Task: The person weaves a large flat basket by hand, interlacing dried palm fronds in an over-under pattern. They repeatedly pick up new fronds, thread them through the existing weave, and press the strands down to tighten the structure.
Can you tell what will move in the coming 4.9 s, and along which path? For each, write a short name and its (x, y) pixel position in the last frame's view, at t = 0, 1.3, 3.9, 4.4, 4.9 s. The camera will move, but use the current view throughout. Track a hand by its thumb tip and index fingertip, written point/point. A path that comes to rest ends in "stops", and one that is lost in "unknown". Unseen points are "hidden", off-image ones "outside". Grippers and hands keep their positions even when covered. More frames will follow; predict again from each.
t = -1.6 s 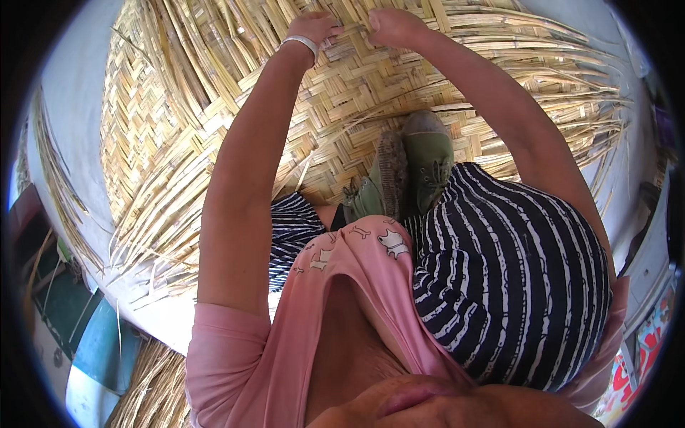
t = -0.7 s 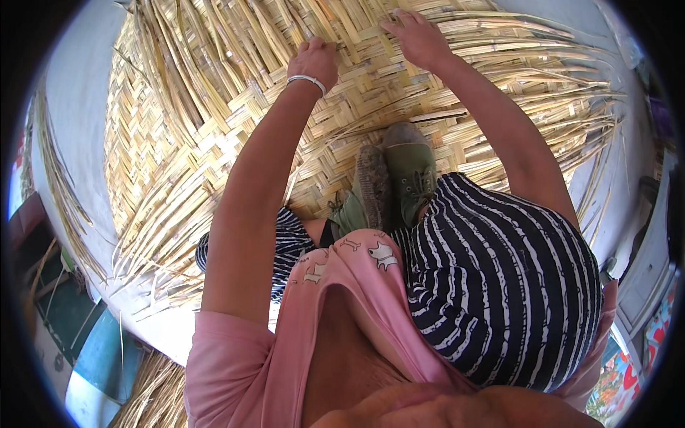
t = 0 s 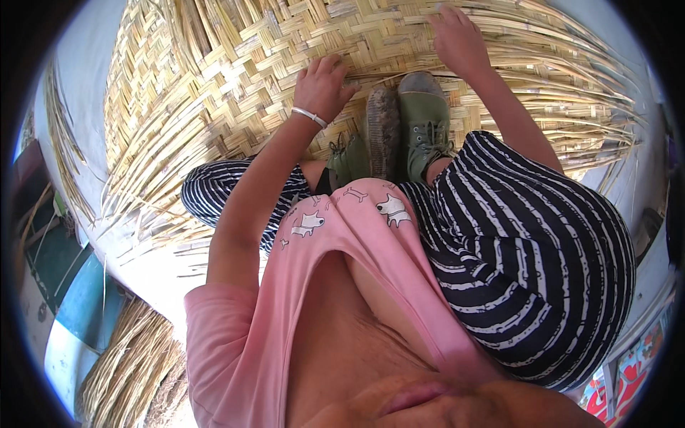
long thin dried palm frond: hidden (373, 53) outside outside outside
left hand: (356, 87)/(345, 67) (291, 97)/(287, 93) unknown
right hand: (440, 29)/(431, 12) (476, 23)/(464, 17) (525, 30)/(519, 30) (523, 27)/(516, 27) (522, 22)/(515, 21)

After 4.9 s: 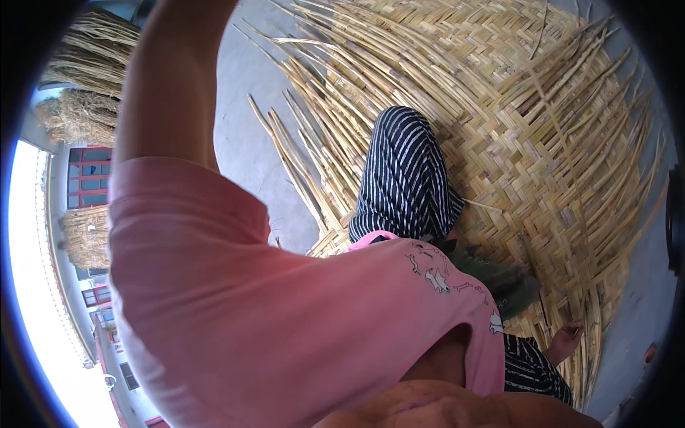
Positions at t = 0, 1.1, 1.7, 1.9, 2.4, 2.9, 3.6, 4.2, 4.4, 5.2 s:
long dried palm frond strip: hidden (352, 150) (352, 150) (348, 146) (339, 137) (314, 95) (552, 74) hidden hidden (542, 261)
left hand: outside (336, 93)/(335, 95) (318, 100)/(316, 102) (322, 99)/(320, 103) (298, 82)/(301, 83) (274, 31)/(283, 28) (500, 109)/(504, 124) (400, 33)/(405, 29) (292, 3)/outside (535, 229)/(529, 221)
right hand: (582, 329)/(581, 324) (638, 247)/(632, 242) (588, 258)/(582, 262) (591, 258)/(585, 262) (595, 252)/(588, 255) (595, 235)/(588, 234) unknown

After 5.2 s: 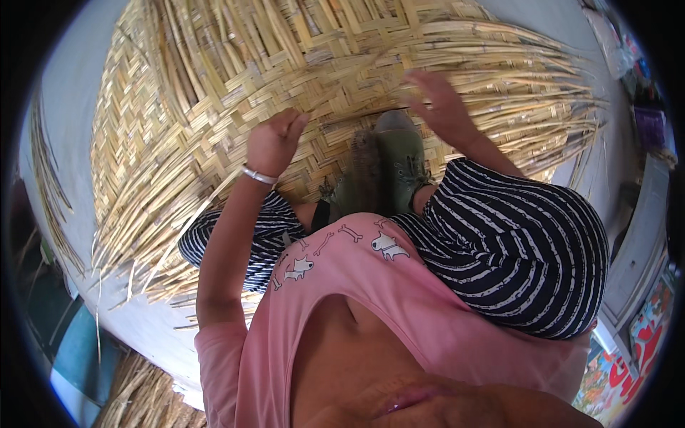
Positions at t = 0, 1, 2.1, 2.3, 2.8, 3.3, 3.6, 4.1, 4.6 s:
long dried palm frond strip: (369, 94) (397, 88) (379, 74) (393, 70) (398, 68) (399, 80) (384, 75) (380, 64) (351, 31)
left hand: (309, 120)/(302, 123) (316, 112)/(315, 109) (311, 102)/(304, 106) (334, 96)/(322, 100) (341, 92)/(340, 96) (334, 106)/(330, 112) (320, 100)/(312, 103) (307, 100)/(306, 106) (254, 7)/(257, 6)
right hand: (410, 91)/(405, 74) (471, 62)/(457, 60) (463, 46)/(461, 46) (459, 46)/(454, 46) (448, 44)/(444, 48) (465, 48)/(457, 50) (464, 53)/(455, 53) (463, 42)/(456, 42) (432, 7)/(423, 14)

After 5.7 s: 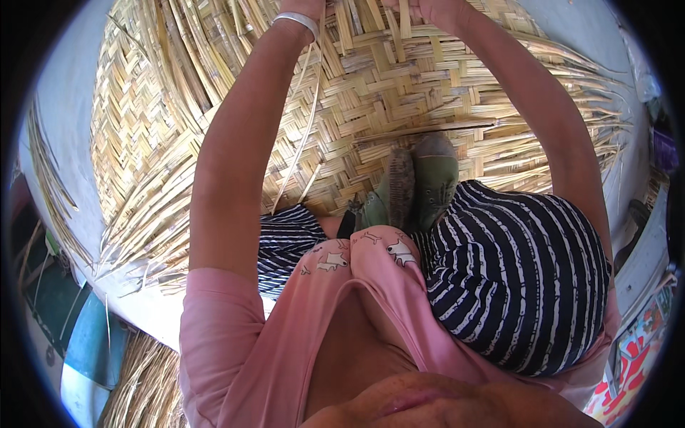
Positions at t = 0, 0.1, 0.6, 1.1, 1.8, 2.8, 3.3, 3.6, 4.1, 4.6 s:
left hand: outside outside outside (319, 1)/(328, 0) outside outside/(338, 4) (346, 0)/(352, 10) (352, 4)/(356, 11) outside/(350, 7) (333, 9)/(341, 7)
right hand: outside outside outside outside outside outside (399, 58)/(407, 54) (387, 79)/(394, 77) (384, 75)/(390, 67) (405, 22)/(412, 18)

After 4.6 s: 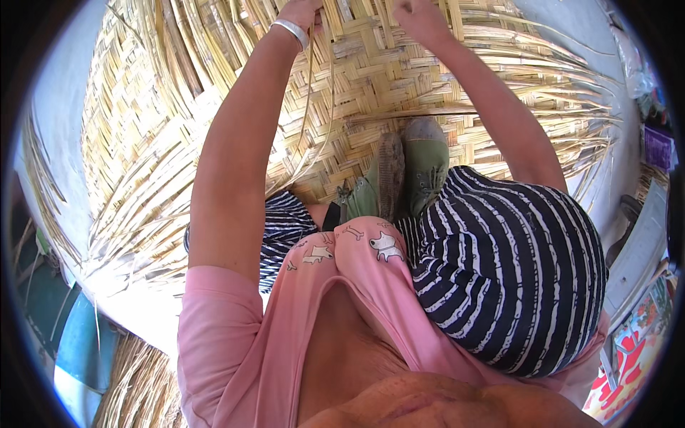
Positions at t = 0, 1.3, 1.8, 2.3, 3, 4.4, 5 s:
long dried palm frond strip: hidden outside outside outside (384, 1) (430, 1) (420, 10)
left hand: (317, 1)/outside (313, 4)/(316, 7) (301, 4)/(297, 9) (286, 28)/(281, 23) (287, 30)/(285, 27) (403, 8)/(388, 6) outside
right hand: (388, 11)/(394, 7) outside outside outside outside (452, 3)/outside outside

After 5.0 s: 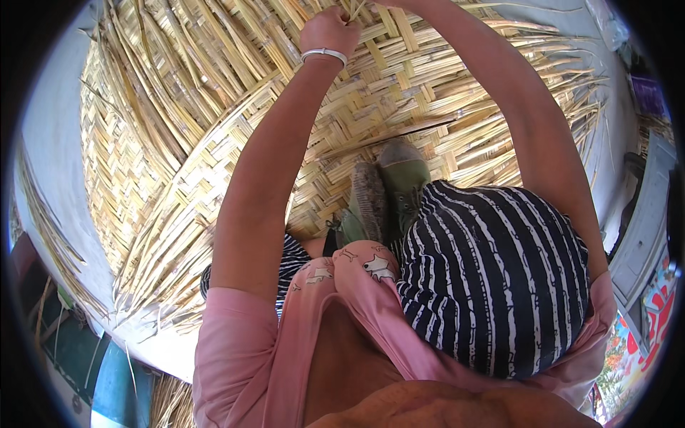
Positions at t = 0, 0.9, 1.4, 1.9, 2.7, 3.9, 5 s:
long dried palm frond strip: (372, 29) (372, 34) (372, 34) (372, 34) (372, 34) (364, 30) (346, 39)
left hand: (348, 23)/(341, 23) (344, 18)/(334, 25) (351, 19)/(337, 23) (349, 20)/(336, 24) (362, 25)/(356, 21) (343, 64)/(330, 46) (316, 89)/(310, 66)
right hand: outside outside (368, 3)/outside outside outside (399, 9)/(410, 16) (394, 49)/(395, 40)

